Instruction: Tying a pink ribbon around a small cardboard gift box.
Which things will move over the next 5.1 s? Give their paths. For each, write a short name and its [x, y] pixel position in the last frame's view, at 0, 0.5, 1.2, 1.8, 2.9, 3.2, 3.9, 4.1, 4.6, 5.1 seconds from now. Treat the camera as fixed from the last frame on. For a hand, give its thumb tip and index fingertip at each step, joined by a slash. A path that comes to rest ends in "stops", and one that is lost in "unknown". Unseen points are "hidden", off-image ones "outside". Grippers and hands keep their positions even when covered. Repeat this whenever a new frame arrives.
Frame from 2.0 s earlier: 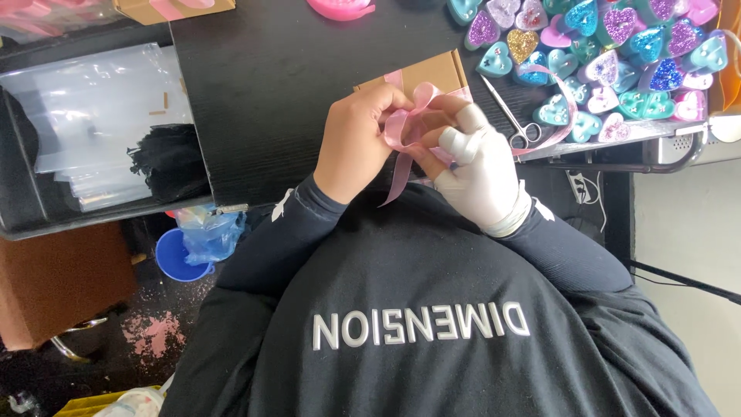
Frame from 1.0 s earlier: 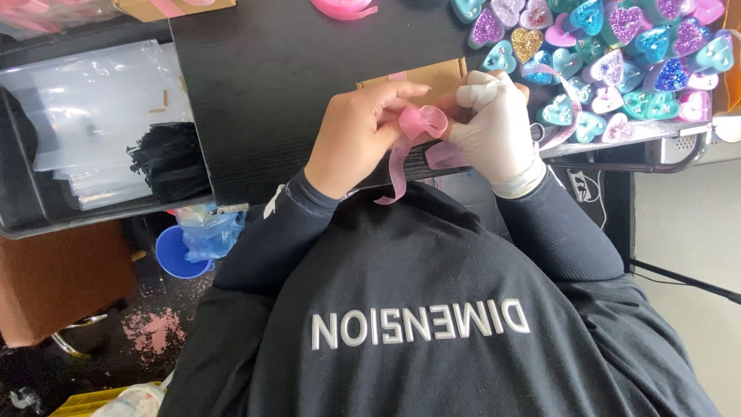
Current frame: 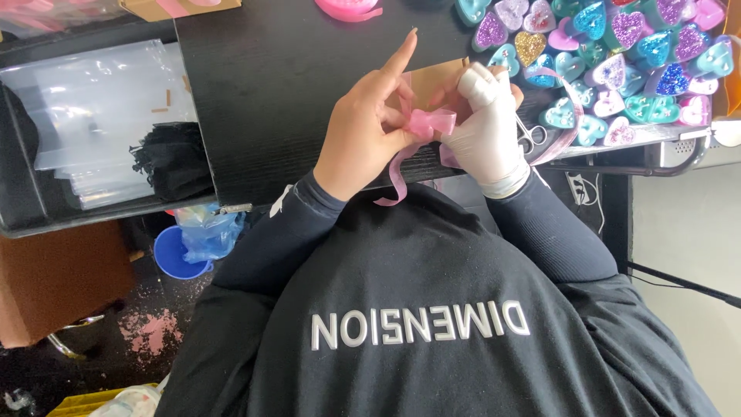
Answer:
sheer pink ribbon length: [427, 124] [427, 121] [427, 121] [426, 116] [417, 107] [409, 101] [409, 97] [408, 99] [406, 100] [398, 97]
left hand: [430, 135]/[411, 39] [432, 130]/[380, 23] [436, 129]/[386, 25] [431, 134]/[398, 27] [341, 114]/[304, 101] [333, 109]/[310, 91] [371, 117]/[344, 67] [372, 118]/[345, 68] [368, 117]/[348, 72] [358, 111]/[342, 74]
right hand: [425, 120]/[443, 102] [433, 134]/[450, 115] [417, 125]/[443, 109] [438, 113]/[455, 107] [478, 95]/[493, 97] [481, 95]/[495, 93] [481, 44]/[482, 49] [450, 83]/[467, 63] [458, 74]/[468, 54] [472, 63]/[484, 54]

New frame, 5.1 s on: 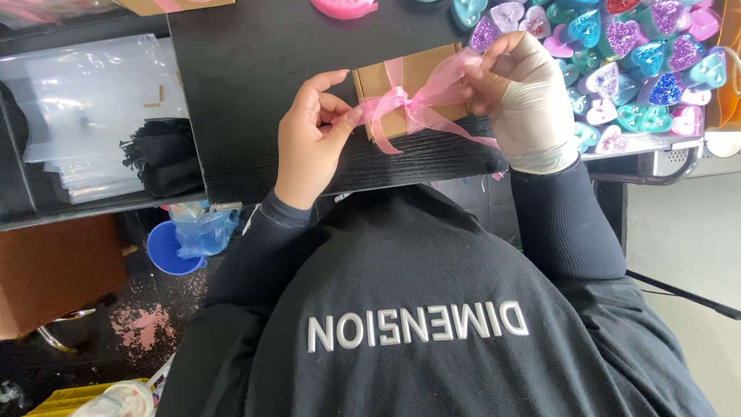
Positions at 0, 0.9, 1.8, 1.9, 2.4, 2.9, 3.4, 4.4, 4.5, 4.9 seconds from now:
left hand: [360, 112]/[345, 74] [360, 111]/[351, 80] [370, 108]/[344, 62] [358, 102]/[337, 63] [358, 111]/[338, 79] [348, 102]/[320, 65] [384, 145]/[380, 143] [353, 51]/[347, 55] [347, 59]/[341, 70] [359, 72]/[356, 80]
right hand: [476, 66]/[488, 57] [448, 81]/[458, 74] [463, 87]/[466, 56] [475, 95]/[472, 58] [486, 89]/[478, 50] [461, 128]/[486, 42] [414, 138]/[410, 94] [408, 138]/[428, 82] [405, 138]/[424, 93] [384, 133]/[395, 125]

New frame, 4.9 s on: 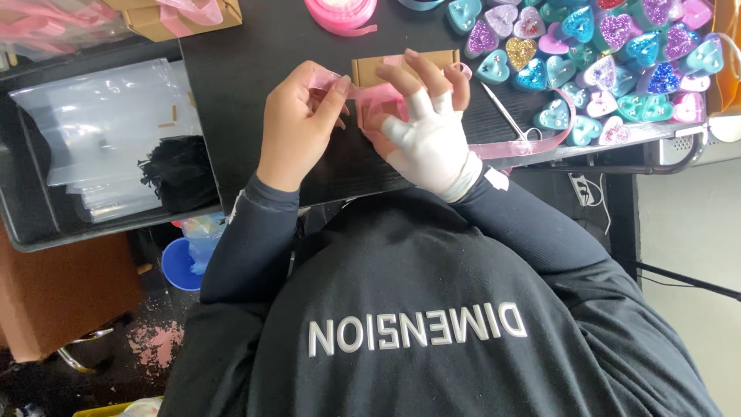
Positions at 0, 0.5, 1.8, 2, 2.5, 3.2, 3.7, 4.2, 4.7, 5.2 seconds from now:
small brown cardboard gift box: [406, 90] [405, 95] [404, 98] [403, 99] [402, 97] [387, 108] stops
sheer pink ribbon length: [379, 98] [396, 93] [392, 102] [392, 100] [404, 105] [380, 119] [386, 116] stops
left hand: [347, 81]/[344, 89] [340, 87]/[330, 89] [331, 123]/[327, 120] [339, 112]/[334, 107] [398, 161]/[398, 101] [395, 141]/[380, 97] [376, 128]/[373, 101] [371, 122]/[376, 100] [380, 126]/[379, 93] [386, 151]/[348, 59]
right hand: [375, 138]/[385, 130] [419, 93]/[433, 87] [406, 126]/[418, 119] [408, 113]/[412, 86] [426, 90]/[431, 50] [416, 126]/[417, 101] [420, 54]/[418, 15] [394, 138]/[400, 109] [400, 143]/[411, 110] [407, 131]/[406, 111]

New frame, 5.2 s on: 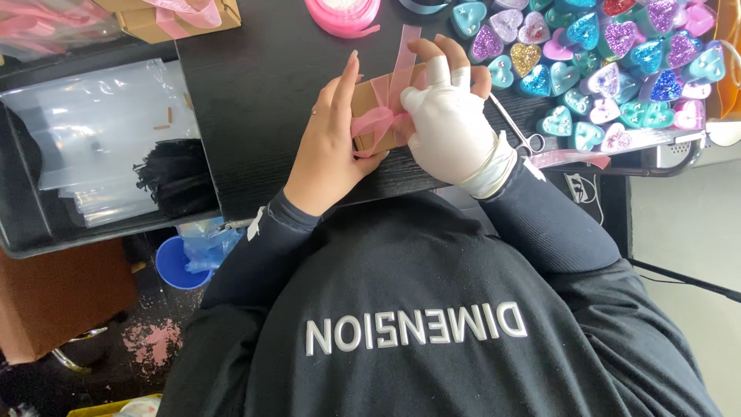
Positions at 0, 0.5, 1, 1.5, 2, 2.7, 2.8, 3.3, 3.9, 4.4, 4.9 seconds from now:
small brown cardboard gift box: [388, 110] [394, 109] [395, 97] [390, 90] [392, 93] [392, 94] [391, 92] [386, 93] [390, 96] [394, 92] [400, 93]
sheer pink ribbon length: [388, 117] [389, 113] [386, 100] [386, 97] [384, 96] [385, 97] [387, 95] [386, 101] [393, 100] [395, 95] [393, 94]
left hand: [387, 152]/[351, 61] [402, 161]/[361, 149] [379, 131]/[367, 134] [381, 125]/[369, 111] [379, 126]/[368, 107] [382, 118]/[370, 108] [382, 117]/[369, 106] [384, 115]/[373, 105] [379, 141]/[365, 138] [389, 132]/[377, 118] [363, 173]/[343, 178]
right hand: [409, 133]/[408, 112] [400, 136]/[411, 117] [395, 115]/[401, 102] [391, 112]/[399, 97] [395, 111]/[400, 96] [391, 111]/[393, 90] [396, 112]/[394, 87] [392, 113]/[400, 104] [402, 104]/[409, 100] [401, 107]/[417, 101] [392, 121]/[406, 91]

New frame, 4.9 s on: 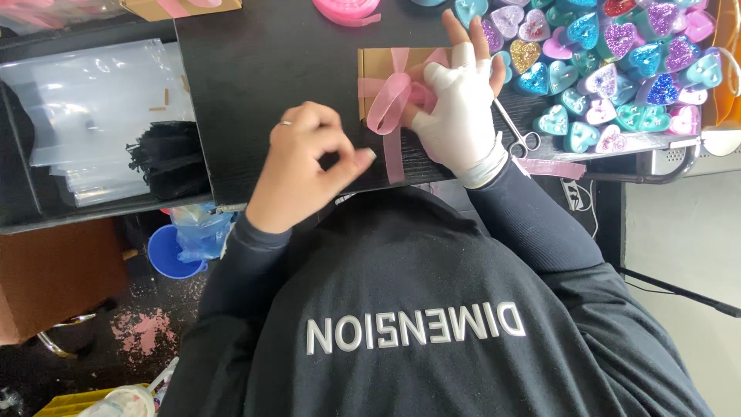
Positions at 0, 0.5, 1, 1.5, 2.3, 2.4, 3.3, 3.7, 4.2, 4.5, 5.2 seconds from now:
small brown cardboard gift box: [408, 87] [415, 88] [424, 91] [418, 92] [409, 85] [409, 84] [410, 84] [410, 81] [411, 82] [407, 78] [412, 82]
sheer pink ribbon length: [399, 88] [408, 91] [419, 95] [409, 97] [409, 94] [410, 93] [410, 96] [408, 92] [406, 87] [406, 84] [409, 90]
left hand: [368, 166]/[348, 170] [429, 142]/[394, 57] [405, 119]/[416, 48] [384, 75]/[363, 27] [400, 99]/[401, 79] [400, 102]/[401, 95] [398, 94]/[401, 74] [394, 85]/[394, 34] [386, 82]/[392, 54] [369, 98]/[371, 76] [378, 107]/[380, 76]
right hand: [398, 115]/[413, 85] [406, 136]/[461, 55] [459, 99]/[473, 95] [451, 143]/[471, 117] [432, 146]/[458, 132] [436, 154]/[458, 136] [436, 158]/[456, 133] [454, 152]/[467, 105] [434, 68]/[452, 30] [461, 43]/[469, 30] [463, 67]/[469, 24]

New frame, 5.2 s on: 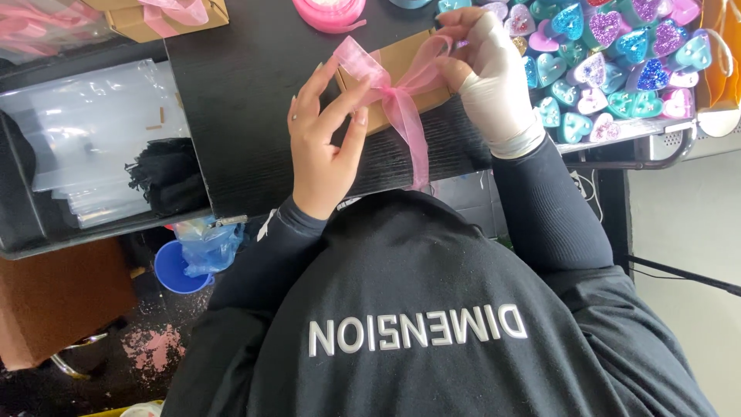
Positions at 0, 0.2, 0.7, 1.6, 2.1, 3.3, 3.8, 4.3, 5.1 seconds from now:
small silver scissors: [510, 126] [510, 126] [510, 126] [514, 125] [512, 126] [475, 175] [437, 207] [436, 210] [430, 210]
left hand: [362, 110]/[361, 79] [377, 102]/[378, 64] [356, 111]/[333, 94] [418, 130]/[386, 115] [403, 142]/[389, 143] [382, 185]/[392, 171] [397, 200]/[410, 159] [406, 195]/[418, 145] [402, 196]/[415, 147]
right hand: [443, 65]/[445, 22] [451, 62]/[443, 32] [493, 65]/[496, 60] [518, 150]/[533, 144] [504, 162]/[526, 151] [477, 211]/[471, 207] [445, 238]/[440, 226] [439, 238]/[432, 224] [432, 237]/[427, 227]

